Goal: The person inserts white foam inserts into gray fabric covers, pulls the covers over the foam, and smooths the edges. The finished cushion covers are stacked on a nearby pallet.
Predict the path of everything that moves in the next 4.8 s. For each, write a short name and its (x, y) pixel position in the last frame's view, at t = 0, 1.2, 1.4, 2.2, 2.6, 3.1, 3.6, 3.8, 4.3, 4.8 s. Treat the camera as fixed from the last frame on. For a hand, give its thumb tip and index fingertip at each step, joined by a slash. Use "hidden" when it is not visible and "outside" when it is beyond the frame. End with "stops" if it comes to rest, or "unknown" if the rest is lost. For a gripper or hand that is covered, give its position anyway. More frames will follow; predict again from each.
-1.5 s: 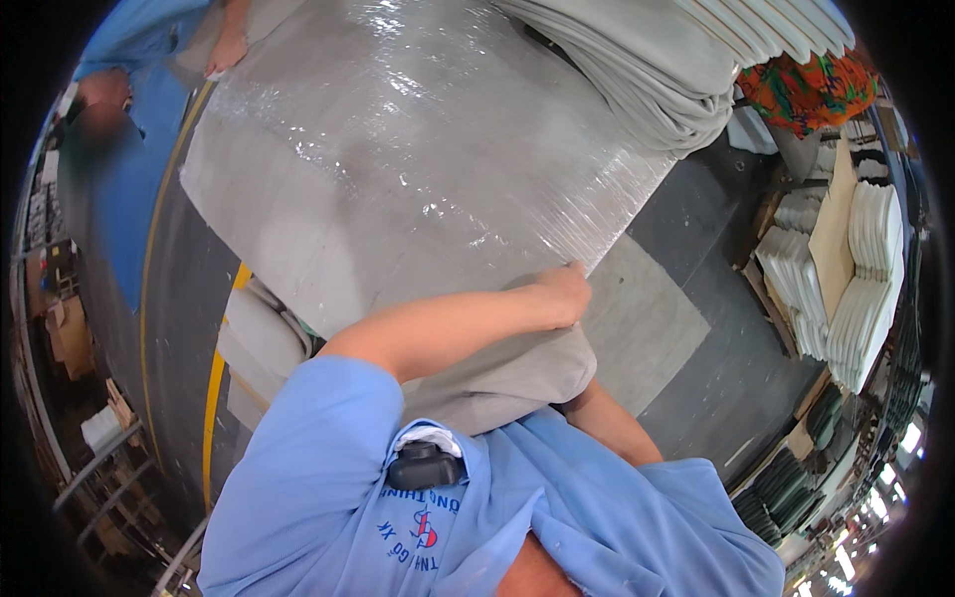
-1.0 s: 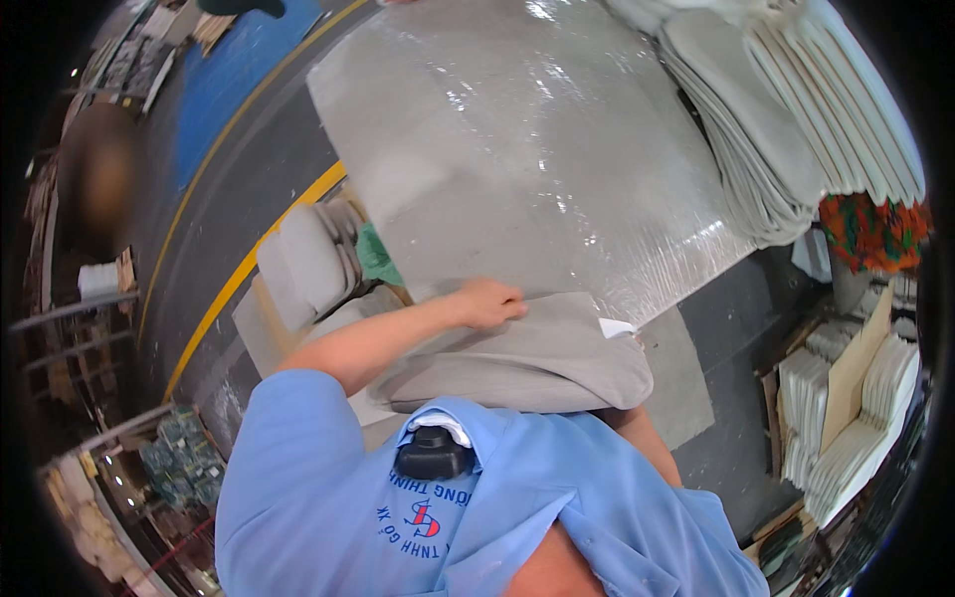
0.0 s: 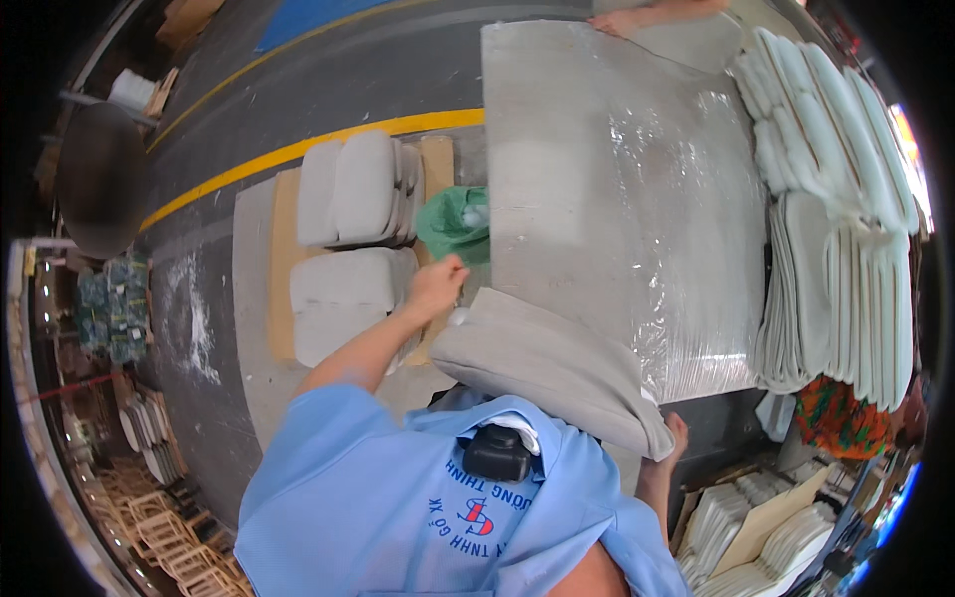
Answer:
gray fabric-covered foam cushion: (549, 367) (653, 334) (606, 365) (569, 386) (563, 396) (557, 419) (553, 413) (547, 425) (545, 428) (558, 428)
left hand: (469, 268)/(460, 269) (672, 276)/(674, 266) (636, 332)/(635, 325) (599, 357)/(596, 342) (611, 395)/(604, 389) (594, 400)/(607, 407) (609, 399)/(613, 399) (599, 414)/(607, 413) (596, 425)/(605, 421) (603, 422)/(612, 425)
right hand: (668, 411)/(669, 404) (632, 403)/(630, 366) (598, 433)/(582, 391) (542, 429)/(538, 403) (639, 432)/(639, 421) (616, 445)/(611, 444) (616, 431)/(621, 420) (613, 434)/(616, 426) (625, 427)/(622, 419) (610, 422)/(607, 411)

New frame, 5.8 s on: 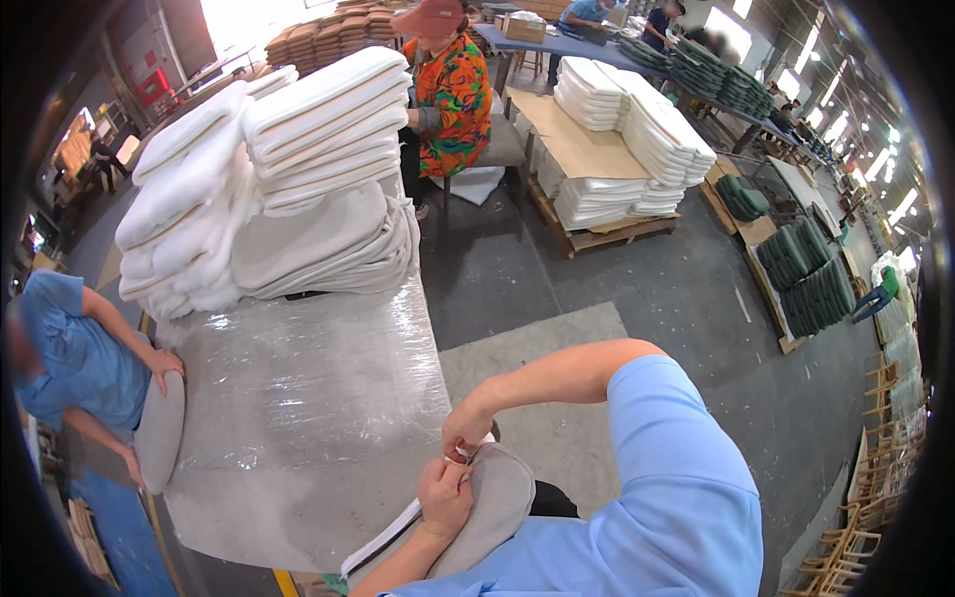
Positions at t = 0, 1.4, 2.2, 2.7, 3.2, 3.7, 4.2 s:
gray fabric-covered foam cushion: (475, 519) (463, 510) (447, 512) (444, 514) (425, 505) (446, 499) (482, 510)
left hand: (467, 475)/(466, 472) (448, 467)/(444, 469) (443, 446)/(443, 447) (435, 462)/(436, 463) (419, 458)/(421, 461) (434, 447)/(428, 457) (453, 459)/(443, 469)
right hand: (473, 456)/(466, 463) (459, 453)/(445, 455) (441, 448)/(440, 441) (487, 413)/(486, 415) (470, 456)/(462, 462) (489, 430)/(461, 431) (505, 443)/(474, 452)

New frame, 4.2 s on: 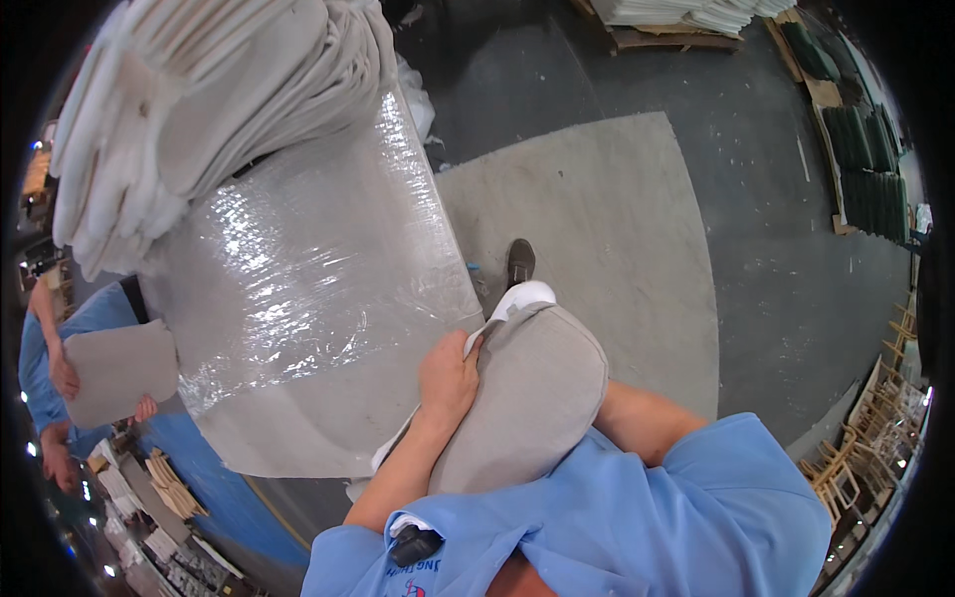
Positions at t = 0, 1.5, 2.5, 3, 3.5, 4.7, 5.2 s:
gray fabric-covered foam cushion: (515, 403) (526, 407) (508, 397) (494, 399) (505, 394) (533, 389) (522, 389)
left hand: (478, 340)/(466, 351) (503, 376)/(521, 353) (487, 313)/(485, 319) (484, 310)/(483, 316) (505, 301)/(496, 309) (520, 327)/(525, 314) (528, 312)/(525, 306)
right hand: (546, 307)/(506, 317) (542, 323)/(534, 335) (521, 313)/(524, 311) (534, 287)/(525, 277) (518, 377)/(516, 375) (561, 300)/(547, 296) (540, 307)/(545, 316)

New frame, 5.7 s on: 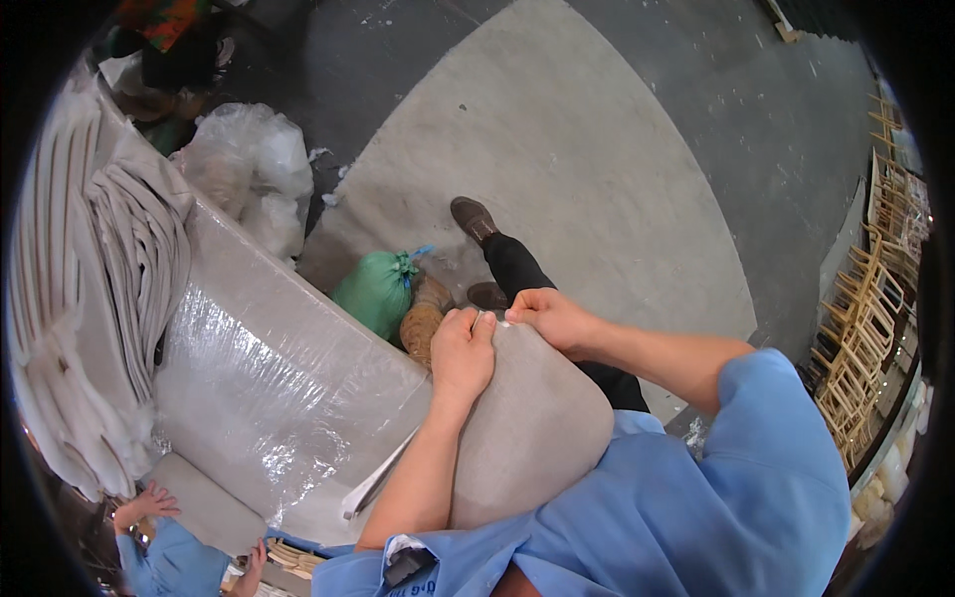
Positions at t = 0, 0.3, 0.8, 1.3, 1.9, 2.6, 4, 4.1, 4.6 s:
gray fabric-covered foam cushion: (515, 425) (506, 425) (513, 429) (504, 443) (499, 441) (508, 425) (478, 424) (479, 420) (456, 444)
left hand: (490, 313)/(477, 332) (469, 311)/(460, 332) (462, 313)/(462, 314) (503, 310)/(512, 301) (460, 314)/(472, 314) (380, 316)/(360, 275) (462, 436)/(448, 392) (460, 431)/(443, 385) (435, 516)/(411, 496)
right hand: (500, 314)/(511, 325) (482, 310)/(493, 322) (476, 323)/(488, 326) (470, 332)/(467, 349) (512, 302)/(506, 314) (455, 361)/(475, 346) (432, 359)/(460, 354) (423, 356)/(451, 348) (470, 381)/(495, 363)

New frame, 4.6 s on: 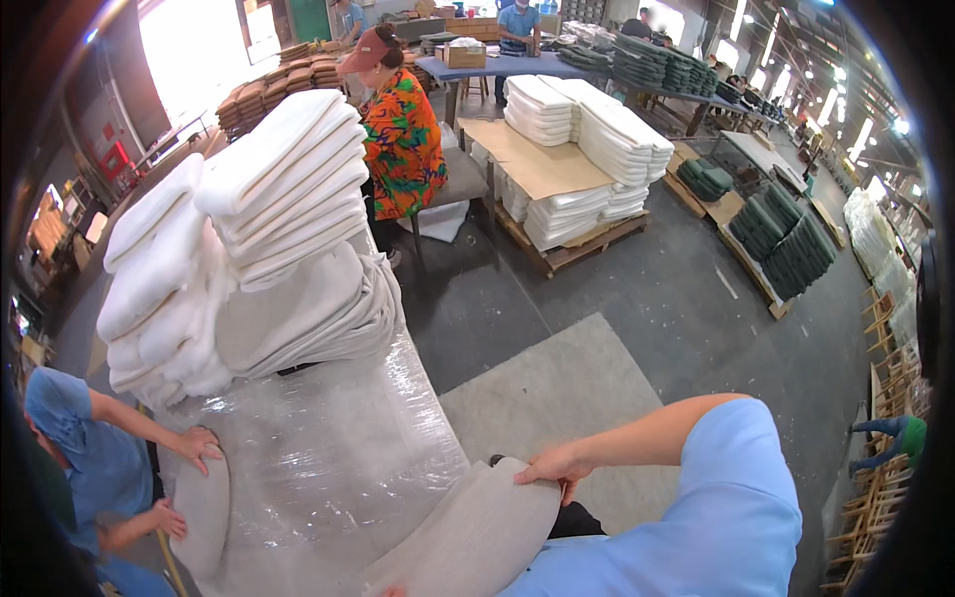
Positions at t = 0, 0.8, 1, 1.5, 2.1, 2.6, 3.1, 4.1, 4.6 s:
gray fabric-covered foam cushion: (475, 540) (485, 542) (476, 546) (478, 535) (488, 538) (474, 524) (474, 512) (360, 472) (390, 518)
left hand: outside/(400, 589) outside outside outside/(393, 578) outside/(404, 595) (408, 563)/(388, 540) (418, 506)/(402, 479) (353, 539)/(302, 506) (381, 582)/(334, 543)
right hand: (511, 481)/(521, 493) (478, 489)/(504, 489) (471, 490)/(496, 490) (508, 500)/(518, 497) (488, 484)/(516, 484) (457, 477)/(470, 485) (472, 464)/(474, 481) (473, 530)/(462, 496) (514, 430)/(509, 418)

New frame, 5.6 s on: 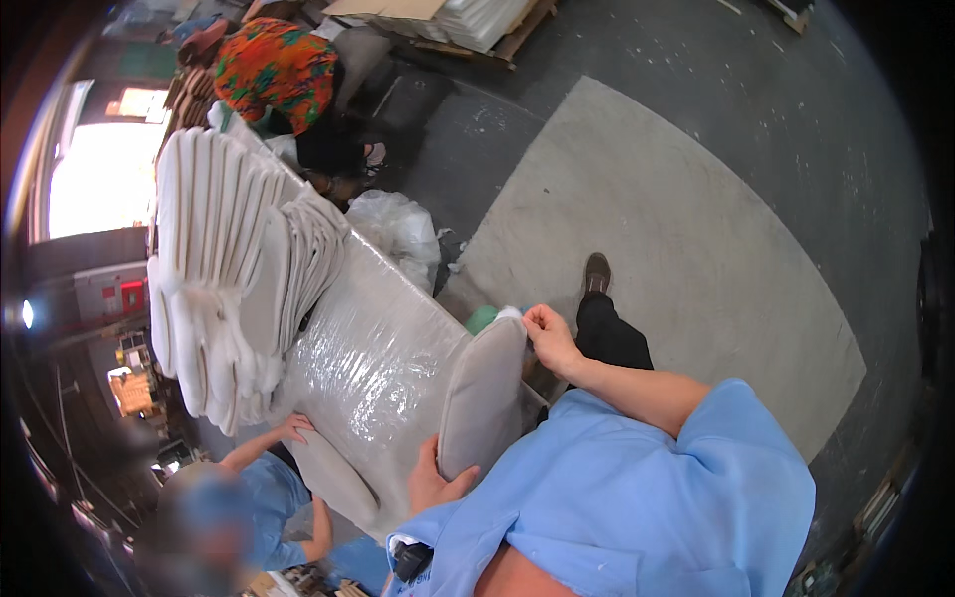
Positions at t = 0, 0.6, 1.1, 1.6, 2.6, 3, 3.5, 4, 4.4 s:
gray fabric-covered foam cushion: (483, 403) (487, 399) (486, 402) (487, 406) (509, 403) (544, 383) (567, 385) (514, 384) (513, 379)
left hand: (474, 467)/(439, 436) (524, 308)/(519, 312) (522, 326)/(510, 328) (516, 332)/(510, 333) (505, 324)/(502, 332) (539, 303)/(536, 310) (537, 310)/(533, 318) (518, 325)/(517, 331) (524, 306)/(523, 319)
right hand: (519, 318)/(521, 323) (519, 320)/(519, 326) (518, 320)/(516, 326) (516, 346)/(513, 353) (509, 328)/(508, 336) (546, 301)/(535, 317) (546, 333)/(545, 342) (530, 298)/(528, 321) (531, 292)/(527, 310)

